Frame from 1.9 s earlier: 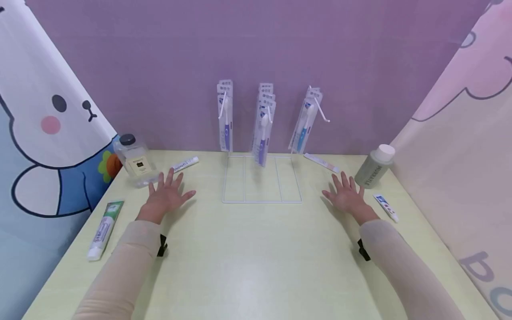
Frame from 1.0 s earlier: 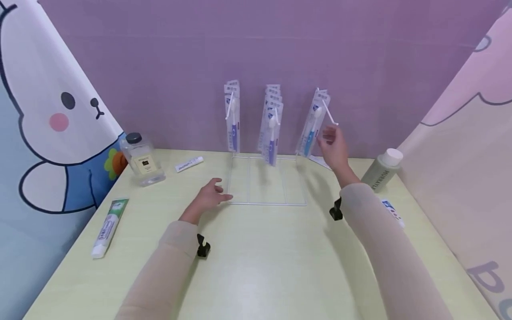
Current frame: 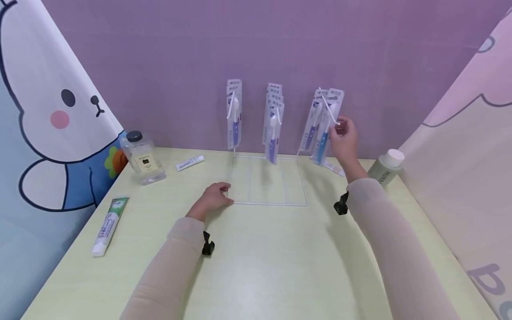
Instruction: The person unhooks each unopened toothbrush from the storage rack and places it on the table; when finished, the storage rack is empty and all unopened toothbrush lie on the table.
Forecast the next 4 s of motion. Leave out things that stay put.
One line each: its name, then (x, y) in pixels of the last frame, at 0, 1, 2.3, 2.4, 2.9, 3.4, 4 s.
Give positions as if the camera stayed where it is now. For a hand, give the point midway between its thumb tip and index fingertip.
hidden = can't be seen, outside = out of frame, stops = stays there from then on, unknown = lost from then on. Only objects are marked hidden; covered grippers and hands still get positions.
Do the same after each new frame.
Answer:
packaged blue toothbrush: (328, 127) (322, 194) (322, 200) stops
packaged purple toothbrush: (312, 122) (312, 122) (312, 122) (312, 122) (315, 122) (330, 130) (337, 183)
right hand: (331, 123) (323, 181) (320, 133) (319, 126) (320, 116) (335, 122) (339, 165)

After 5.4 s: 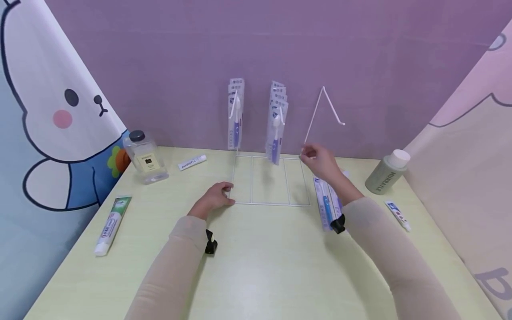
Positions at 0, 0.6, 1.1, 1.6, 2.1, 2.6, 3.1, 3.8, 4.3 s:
packaged purple toothbrush: (277, 133) (274, 134) (289, 147) (304, 206) (312, 250) stops
right hand: (300, 151) (278, 122) (292, 134) (308, 178) (311, 218) (312, 222) (300, 179) (281, 120) (277, 116)

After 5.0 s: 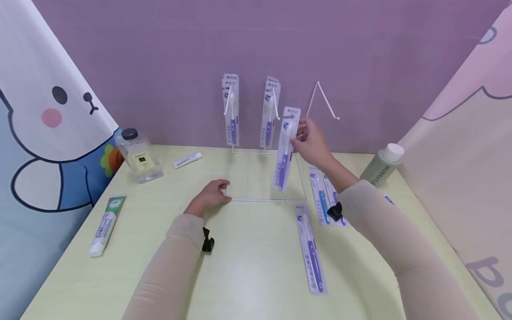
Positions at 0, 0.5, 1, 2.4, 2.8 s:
packaged purple toothbrush: (286, 148) (287, 206) (287, 240) (286, 248) (286, 248)
right hand: (291, 132) (293, 179) (289, 210) (281, 142) (276, 105)

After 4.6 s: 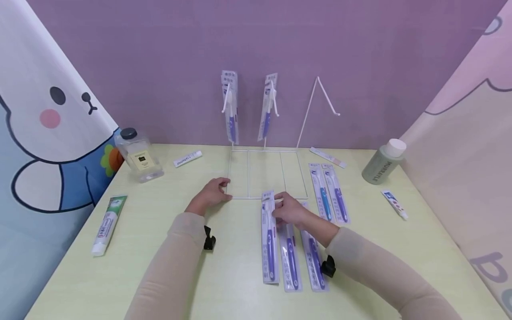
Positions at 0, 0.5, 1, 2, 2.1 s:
right hand: (272, 206) (270, 211) (272, 212) (272, 113) (272, 109)

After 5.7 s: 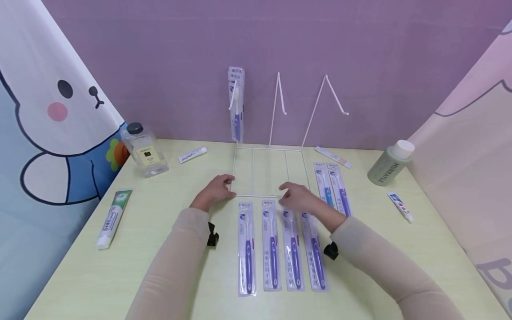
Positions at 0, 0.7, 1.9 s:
left hand: (233, 186) (234, 186) (232, 101)
right hand: (277, 196) (303, 187) (304, 191)

